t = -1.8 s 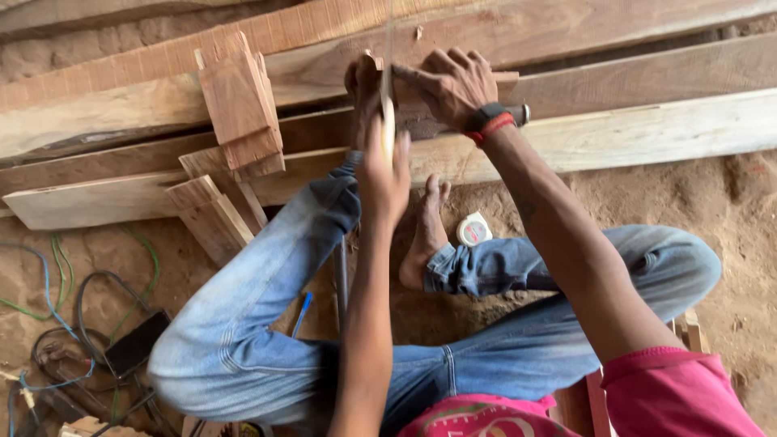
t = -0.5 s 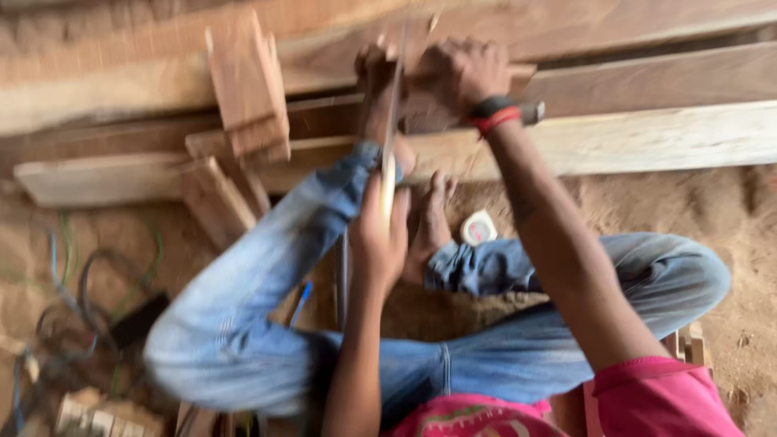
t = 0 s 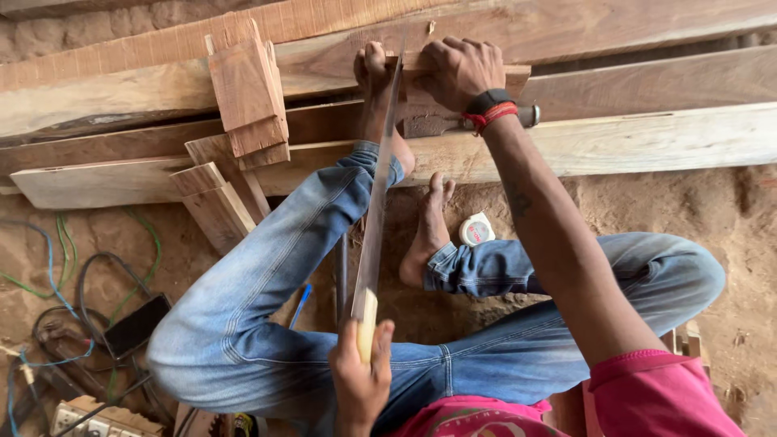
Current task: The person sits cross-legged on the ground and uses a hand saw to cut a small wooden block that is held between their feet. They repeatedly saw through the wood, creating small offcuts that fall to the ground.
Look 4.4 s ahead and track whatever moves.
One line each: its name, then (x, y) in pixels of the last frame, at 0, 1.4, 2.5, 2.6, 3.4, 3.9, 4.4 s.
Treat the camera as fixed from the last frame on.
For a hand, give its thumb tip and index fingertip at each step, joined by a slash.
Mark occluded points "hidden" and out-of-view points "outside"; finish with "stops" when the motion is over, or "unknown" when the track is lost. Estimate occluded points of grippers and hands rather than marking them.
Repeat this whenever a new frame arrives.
hand saw with pale yellow handle: (376, 218) (299, 223) (332, 171) (339, 165) (406, 128) (396, 155) (412, 65)
wooden block with notched tenons: (456, 80) (447, 69) (463, 80) (468, 79) (468, 92) stops
left hand: (389, 317)/(377, 303) (346, 338)/(339, 338) (369, 295)/(345, 285) (377, 293)/(354, 282) (415, 220)/(391, 194) (402, 269)/(384, 246) (423, 131)/(406, 102)
right hand: (418, 79)/(431, 58) (425, 69)/(428, 30) (452, 68)/(459, 62) (440, 74)/(456, 59) (441, 90)/(419, 67) (437, 87)/(418, 64) (435, 85)/(418, 62)

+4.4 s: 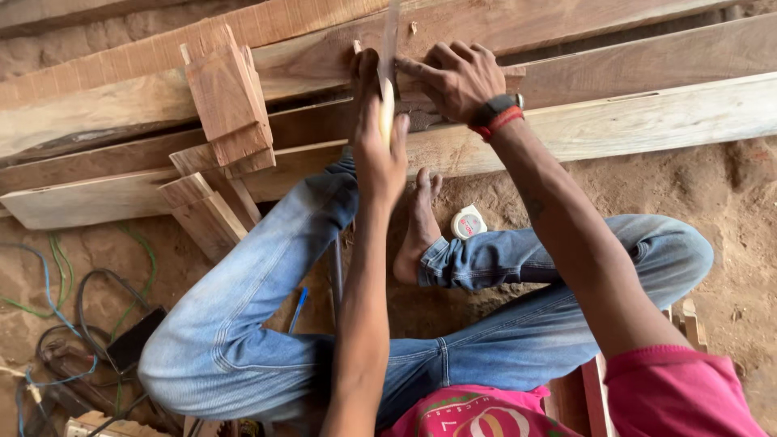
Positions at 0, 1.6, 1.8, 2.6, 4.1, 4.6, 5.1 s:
hand saw with pale yellow handle: (388, 61) (371, 230) (261, 237) (129, 231) (123, 242) (148, 224) (187, 209)
wooden block with notched tenons: (447, 85) (444, 66) (448, 68) (694, 151) (715, 152) stops
reddish wooden block with wide tenons: (223, 95) (223, 95) (223, 95) (223, 95) (360, 116) (373, 122) (381, 156)
left hand: (405, 126)/(386, 98) (381, 330)/(369, 318) (334, 375)/(309, 378) (250, 324)/(201, 322) (233, 323)/(207, 329) (246, 317)/(216, 317) (268, 307)/(235, 301)
right hand: (417, 78)/(398, 56) (414, 64)/(410, 40) (426, 71)/(422, 37) (593, 21)/outside (402, 145)/(408, 121) (401, 171)/(423, 166) (390, 116)/(403, 88)

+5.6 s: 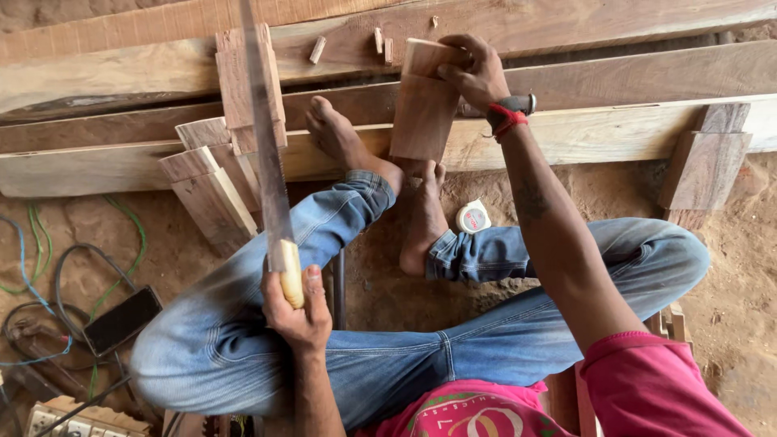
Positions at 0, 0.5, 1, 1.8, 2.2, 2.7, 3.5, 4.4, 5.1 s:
hand saw with pale yellow handle: (270, 164) (361, 137) (390, 126) (419, 107) (410, 116) (406, 159) (382, 132) (403, 87) (390, 138)
left hand: (315, 272)/(281, 261) (380, 260)/(351, 233) (400, 227)/(384, 201) (415, 201)/(404, 177) (404, 217)/(398, 208) (399, 285)/(390, 285) (382, 223)/(370, 210) (408, 159)/(402, 152) (387, 245)/(376, 227)
right hand: (445, 68)/(445, 41) (429, 45)/(425, 35) (427, 40)/(434, 44) (439, 46)/(442, 55) (437, 49)/(442, 53) (431, 42)/(439, 49) (424, 46)/(433, 53) stops

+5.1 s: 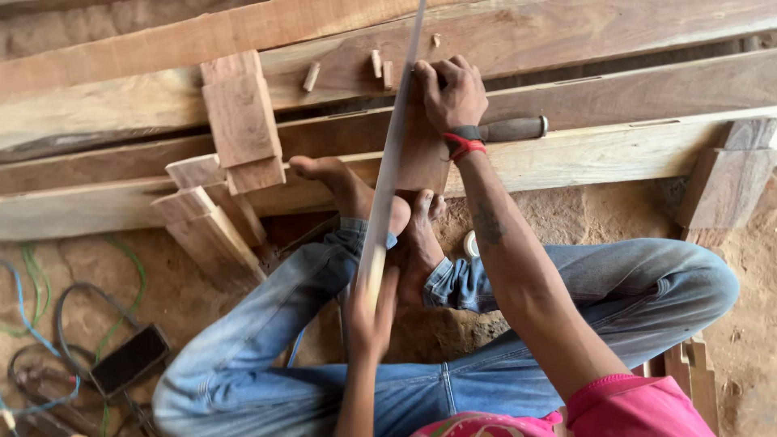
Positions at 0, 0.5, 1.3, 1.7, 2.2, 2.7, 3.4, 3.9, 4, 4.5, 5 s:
hand saw with pale yellow handle: (391, 164) (406, 123) (395, 214) (412, 127) (415, 115) (401, 159) (414, 109) (385, 227) (383, 237) (386, 305) (411, 138)
reddish wooden block with wide tenons: (424, 131) (424, 132) (421, 134) (426, 133) (428, 133) (421, 132) (427, 134) (422, 131) (423, 127) (420, 152) (432, 139)
left hand: (393, 278)/(380, 257) (419, 198)/(407, 189) (389, 289)/(377, 282) (417, 176)/(391, 159) (422, 163)/(400, 141) (406, 241)/(392, 225) (421, 171)/(412, 160) (390, 353)/(374, 341) (389, 356)/(367, 327) outside/(363, 405) (421, 191)/(406, 159)
right hand: (423, 62)/(432, 72) (422, 61)/(430, 68) (424, 59)/(432, 71) (424, 63)/(431, 68) (425, 62)/(430, 64) (424, 65)/(430, 70) (423, 64)/(430, 70) (415, 74)/(425, 64) (413, 91)/(427, 62) (406, 156)/(425, 96) (416, 123)/(426, 89)

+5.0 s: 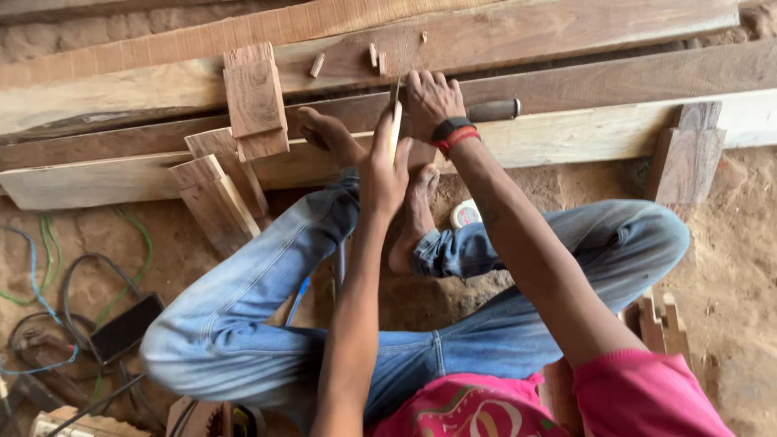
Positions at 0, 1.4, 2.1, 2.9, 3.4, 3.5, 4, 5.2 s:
hand saw with pale yellow handle: (397, 97) (379, 180) (373, 176) (391, 105) (376, 172) (389, 110) (374, 184) (366, 228)
reddish wooden block with wide tenons: (421, 127) (408, 139) stops
left hand: (406, 144)/(394, 117) (389, 268)/(373, 240) (381, 267)/(359, 230) (396, 164)/(381, 132) (380, 251)/(359, 219) (393, 174)/(374, 139) (379, 269)/(360, 240) (370, 317)/(349, 287)
right hand: (407, 113)/(415, 82) (409, 132)/(409, 93) (395, 140)/(398, 100) (401, 132)/(406, 101) (415, 132)/(410, 100) (412, 129)/(408, 97) (415, 137)/(409, 100) (416, 135)/(411, 99)

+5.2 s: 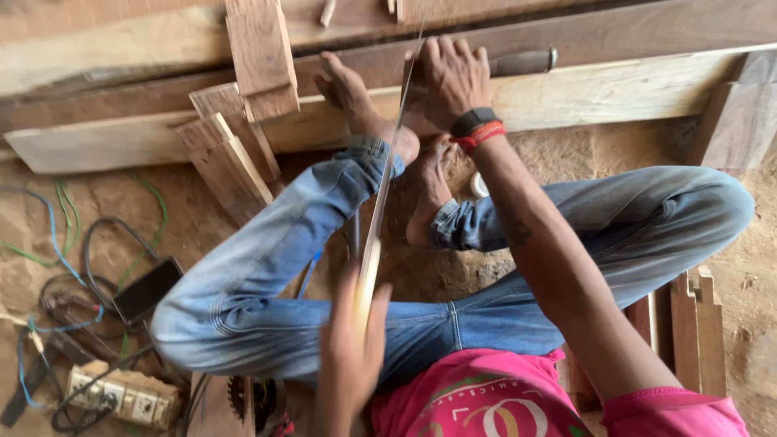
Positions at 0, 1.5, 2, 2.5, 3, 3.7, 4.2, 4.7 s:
hand saw with pale yellow handle: (384, 194) (409, 88) (367, 244) (202, 210) (345, 161) (414, 137) (425, 126) (422, 123)
reddish wooden block with wide tenons: (427, 97) (428, 99) (432, 87) (438, 81) (409, 97) (406, 106) (402, 105) (408, 99)
left hand: (387, 288)/(365, 256) (411, 173)/(389, 132) (343, 378)/(308, 332) (281, 360)/(234, 330) (346, 318)/(310, 287) (420, 267)/(396, 222) (434, 231)/(406, 183) (427, 236)/(399, 186)
right hand: (437, 93)/(433, 51) (432, 90)/(433, 55) (429, 63)/(438, 27) (511, 12)/(469, 32) (448, 56)/(435, 67) (446, 78)/(437, 77) (444, 75)/(436, 68) (440, 75)/(430, 75)

